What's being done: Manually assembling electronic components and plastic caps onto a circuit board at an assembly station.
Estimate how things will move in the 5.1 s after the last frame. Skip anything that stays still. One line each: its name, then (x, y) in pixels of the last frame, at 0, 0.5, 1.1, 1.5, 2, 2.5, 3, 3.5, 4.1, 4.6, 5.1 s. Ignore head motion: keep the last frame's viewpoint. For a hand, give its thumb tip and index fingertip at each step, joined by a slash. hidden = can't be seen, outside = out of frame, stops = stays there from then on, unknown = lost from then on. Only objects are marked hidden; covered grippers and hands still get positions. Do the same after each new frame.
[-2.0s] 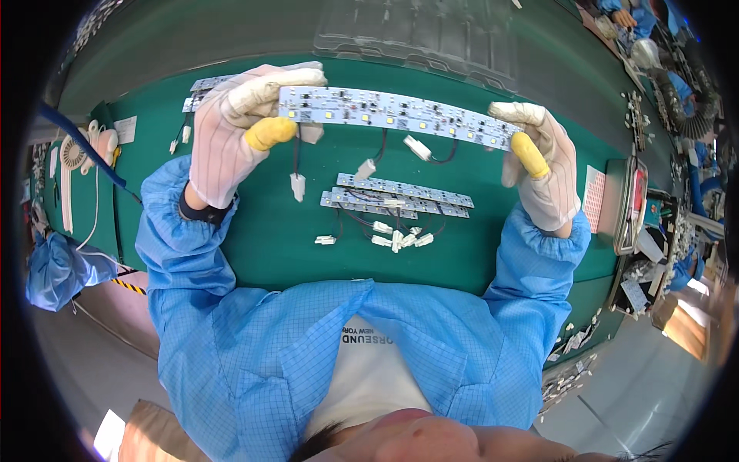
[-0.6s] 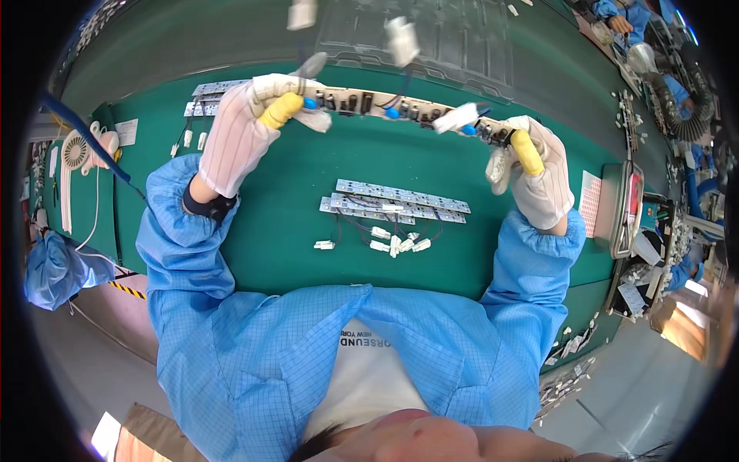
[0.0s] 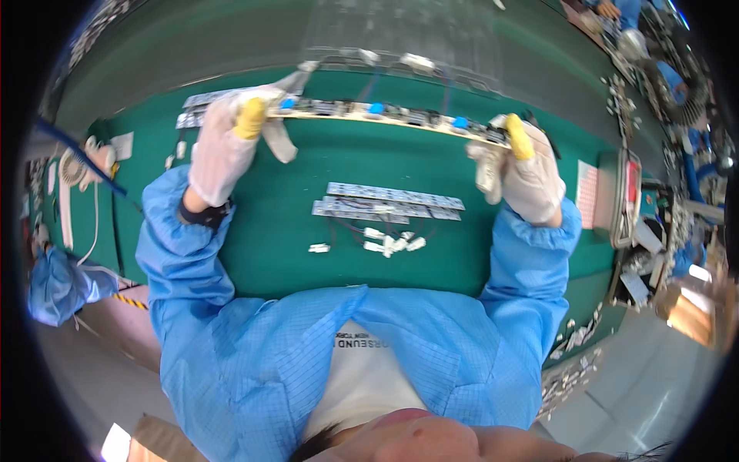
long white LED circuit board with wired connectors: (390, 115) (272, 91) (218, 99) stops
white LED circuit board with wired connectors: (396, 195) (396, 195) (381, 142) (399, 137) (407, 135) (396, 134) (403, 132) (392, 128) (391, 123) (393, 134) (401, 148)
left hand: (264, 99)/(280, 99) (216, 77)/(225, 70) (297, 106)/(363, 115) (313, 157)/(339, 114) (319, 169)/(322, 111) (295, 159)/(306, 94) (293, 115)/(308, 90) (293, 158)/(306, 96) (289, 137)/(299, 88) (280, 160)/(299, 91) (277, 159)/(298, 102)
right hand: (521, 119)/(486, 131) (438, 206)/(430, 173) (433, 184)/(452, 150) (501, 135)/(482, 119) (512, 135)/(493, 118) (515, 152)/(496, 126) (537, 186)/(486, 135) (523, 151)/(494, 115) (526, 161)/(491, 124) (526, 169)/(503, 131) (529, 183)/(509, 141)

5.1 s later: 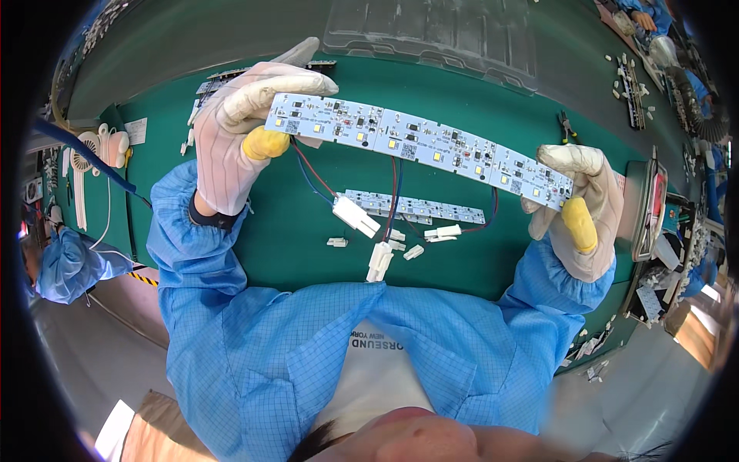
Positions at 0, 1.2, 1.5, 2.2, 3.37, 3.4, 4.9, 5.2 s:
white LED circuit board with wired connectors: (433, 143) (458, 150) (426, 153) (463, 162) (420, 148) (420, 140) (432, 153) (430, 148)
short LED board segment with one connector: hidden (293, 96) (356, 121) hidden hidden hidden hidden hidden
left hand: (294, 151)/(319, 86) (289, 109)/(294, 88) (356, 120)/(357, 139) (377, 103)/(389, 135) (363, 126)/(411, 114) (369, 124)/(407, 111) (363, 184)/(390, 104) (364, 159)/(388, 93)
right hand: (571, 198)/(549, 146) (502, 173)/(509, 142) (457, 147)/(473, 101) (707, 236)/(701, 216) (452, 181)/(489, 115) (444, 183)/(501, 93) (520, 193)/(510, 132) (543, 204)/(504, 138)

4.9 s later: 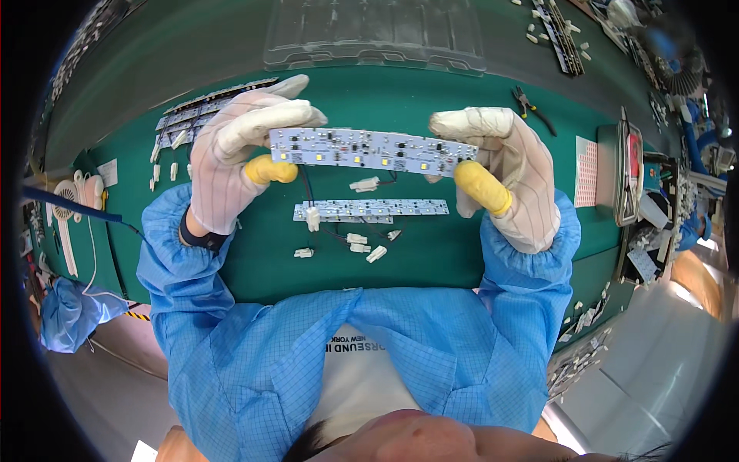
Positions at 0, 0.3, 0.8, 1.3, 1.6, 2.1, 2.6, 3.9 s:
white LED circuit board with wired connectors: (373, 150) (368, 146) (366, 148) (370, 161) (372, 150) (373, 149) (375, 135) (287, 91)
left hand: (298, 193)/(316, 112) (294, 169)/(318, 100) (286, 162)/(301, 95) (326, 164)/(337, 109) (306, 159)/(319, 92) (279, 193)/(302, 109) (299, 137)/(303, 82) (240, 89)/(250, 76)
right hand: (457, 174)/(447, 115) (479, 181)/(437, 122) (471, 200)/(444, 116) (427, 216)/(430, 136) (454, 216)/(443, 130) (476, 175)/(451, 116) (451, 181)/(444, 118) (415, 175)/(413, 102)

